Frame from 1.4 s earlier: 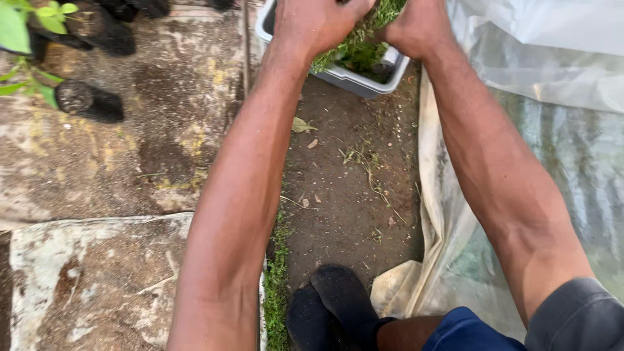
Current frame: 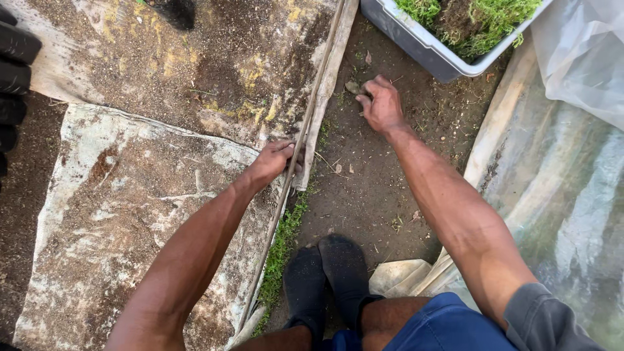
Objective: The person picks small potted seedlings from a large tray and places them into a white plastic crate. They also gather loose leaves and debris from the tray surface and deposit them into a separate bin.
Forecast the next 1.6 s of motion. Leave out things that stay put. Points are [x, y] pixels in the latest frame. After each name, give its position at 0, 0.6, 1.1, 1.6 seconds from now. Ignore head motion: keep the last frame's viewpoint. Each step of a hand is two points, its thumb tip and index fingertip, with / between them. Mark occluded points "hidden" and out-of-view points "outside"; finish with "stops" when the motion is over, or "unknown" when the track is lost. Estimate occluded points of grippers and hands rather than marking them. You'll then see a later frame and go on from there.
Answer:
pale green leaf: [353, 88] [364, 103] [451, 5] [443, 10]
left hand: [292, 147]/[303, 150] [317, 133]/[304, 116] [317, 119]/[319, 130] [320, 119]/[321, 123]
right hand: [351, 91]/[358, 84] [364, 111]/[367, 110] [450, 32]/[462, 32] [427, 55]/[438, 36]

